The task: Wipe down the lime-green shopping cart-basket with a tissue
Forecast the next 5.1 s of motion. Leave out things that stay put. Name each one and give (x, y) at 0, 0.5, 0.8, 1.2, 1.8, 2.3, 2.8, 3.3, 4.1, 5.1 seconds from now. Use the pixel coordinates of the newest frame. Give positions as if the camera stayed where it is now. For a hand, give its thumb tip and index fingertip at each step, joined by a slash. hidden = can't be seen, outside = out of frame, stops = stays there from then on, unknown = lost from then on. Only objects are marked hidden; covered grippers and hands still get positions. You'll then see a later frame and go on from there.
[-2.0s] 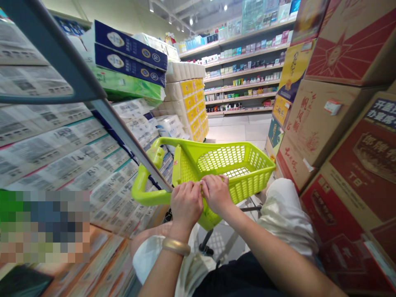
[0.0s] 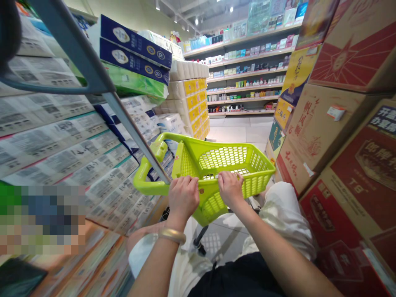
white tissue: (238, 176) (246, 177) (246, 176) (234, 177) (233, 177) (238, 177) (245, 177) (245, 178) (245, 178) (240, 179)
left hand: (197, 184)/(198, 183) (195, 184)/(196, 180) (206, 187)/(206, 174) (214, 195)/(216, 178) (211, 196)/(212, 178) (210, 196)/(209, 178) (210, 196)/(208, 178) (208, 197)/(207, 179) (210, 189)/(208, 182) (205, 185)/(207, 184)
right hand: (219, 176)/(217, 179) (227, 175)/(225, 178) (228, 176)/(226, 179) (218, 177)/(216, 180) (215, 178)/(214, 180) (220, 178)/(219, 181) (226, 179)/(225, 182) (225, 179)/(224, 182) (225, 179)/(224, 182) (221, 181)/(220, 184)

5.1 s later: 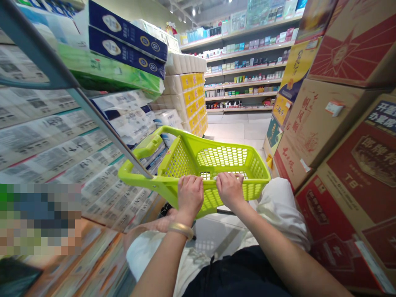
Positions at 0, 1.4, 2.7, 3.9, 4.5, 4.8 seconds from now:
white tissue: (237, 176) (241, 172) (242, 173) (255, 175) (245, 175) (257, 177)
left hand: (202, 182)/(204, 180) (203, 177)/(205, 176) (201, 178)/(204, 176) (200, 177)/(202, 174) (223, 186)/(223, 174) (220, 187)/(223, 174)
right hand: (218, 177)/(217, 181) (224, 174)/(223, 177) (226, 174)/(225, 177) (235, 173)/(234, 176) (228, 174)/(226, 176) (238, 175)/(236, 176)

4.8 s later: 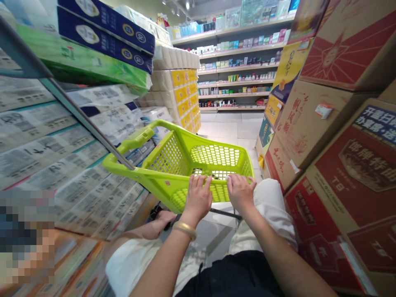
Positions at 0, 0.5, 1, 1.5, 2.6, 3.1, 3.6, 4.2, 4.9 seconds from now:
white tissue: (247, 180) (234, 180) (234, 181) (232, 184) (225, 181) (214, 181) stops
left hand: (210, 192)/(213, 177) (207, 195)/(212, 180) (207, 198)/(210, 181) (206, 198)/(210, 181) (205, 196)/(208, 180) (203, 197)/(207, 180) (205, 196)/(207, 180) stops
right hand: (229, 178)/(227, 179) (217, 180)/(215, 183) (217, 181)/(216, 183) (232, 183)/(229, 183) (225, 181)/(223, 183) (214, 181)/(213, 184) stops

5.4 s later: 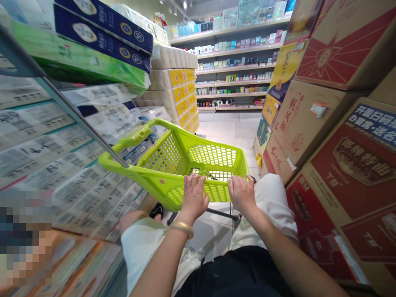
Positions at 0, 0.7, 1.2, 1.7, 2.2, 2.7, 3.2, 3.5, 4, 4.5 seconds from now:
lime-green shopping cart: (187, 160) (188, 160) (188, 161) (188, 161) (187, 160) (187, 161) (188, 161) (189, 162) (193, 161) (197, 158)
white tissue: (230, 181) (228, 181) (221, 180) (212, 180) (215, 179) (230, 181) (219, 180) (234, 181) (235, 186) (223, 192)
left hand: (205, 194)/(206, 178) (206, 193)/(207, 178) (204, 193)/(207, 179) (204, 193)/(206, 179) (205, 193)/(206, 179) (206, 193)/(207, 179) (204, 194)/(206, 179) (205, 193)/(208, 178) (203, 190)/(205, 180) (194, 180)/(195, 173)
right hand: (231, 180)/(229, 183) (228, 179)/(226, 182) (223, 179)/(222, 183) (214, 179)/(213, 182) (217, 180)/(216, 182) (231, 180)/(228, 182) (220, 180)/(219, 182) (236, 180)/(233, 183) (236, 186)/(233, 188) (225, 194)/(222, 195)

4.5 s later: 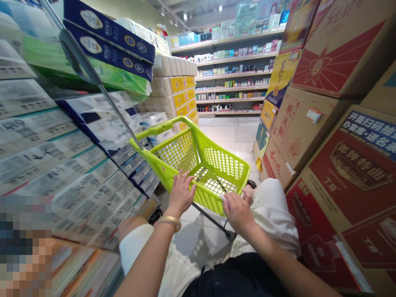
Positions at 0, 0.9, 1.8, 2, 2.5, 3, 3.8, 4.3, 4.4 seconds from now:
white tissue: (223, 197) (223, 187) (199, 196) (210, 193) (201, 197) (205, 195) (196, 194) (198, 194) (195, 196)
left hand: (194, 185)/(195, 178) (203, 201)/(200, 188) (196, 202)/(196, 193) (199, 201)/(195, 193) (197, 202)/(196, 194) (198, 202)/(195, 194) (193, 204)/(194, 194) stops
right hand: (225, 199)/(222, 200) (224, 188)/(220, 189) (202, 196)/(200, 200) (210, 193)/(210, 197) (203, 196)/(202, 200) (207, 194)/(206, 198) (198, 195)/(197, 199) (201, 194)/(201, 198) (196, 197)/(196, 199)

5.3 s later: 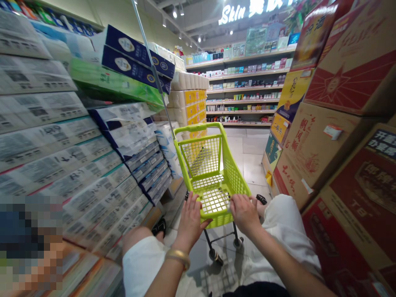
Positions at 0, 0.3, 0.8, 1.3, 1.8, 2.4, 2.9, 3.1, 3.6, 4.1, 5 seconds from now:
white tissue: (232, 200) (211, 206) (224, 203) (230, 202) (226, 203) (228, 201) (210, 207) (227, 199) (227, 200) (210, 209) (222, 200)
left hand: (207, 217)/(203, 209) (206, 217)/(203, 208) (207, 217)/(203, 208) (206, 217)/(202, 209) (204, 218)/(201, 208) (204, 217)/(200, 208) (200, 215)/(199, 207) (200, 216)/(198, 207) (200, 216)/(198, 207) (199, 216)/(198, 206) (199, 215)/(198, 202)
right hand: (231, 201)/(230, 204) (214, 208)/(213, 211) (225, 203)/(223, 206) (229, 203)/(228, 205) (226, 204)/(225, 206) (228, 203)/(226, 205) (213, 208)/(211, 209) (228, 203)/(225, 204) (228, 203)/(225, 205) (214, 207)/(212, 209) (224, 203)/(222, 204)

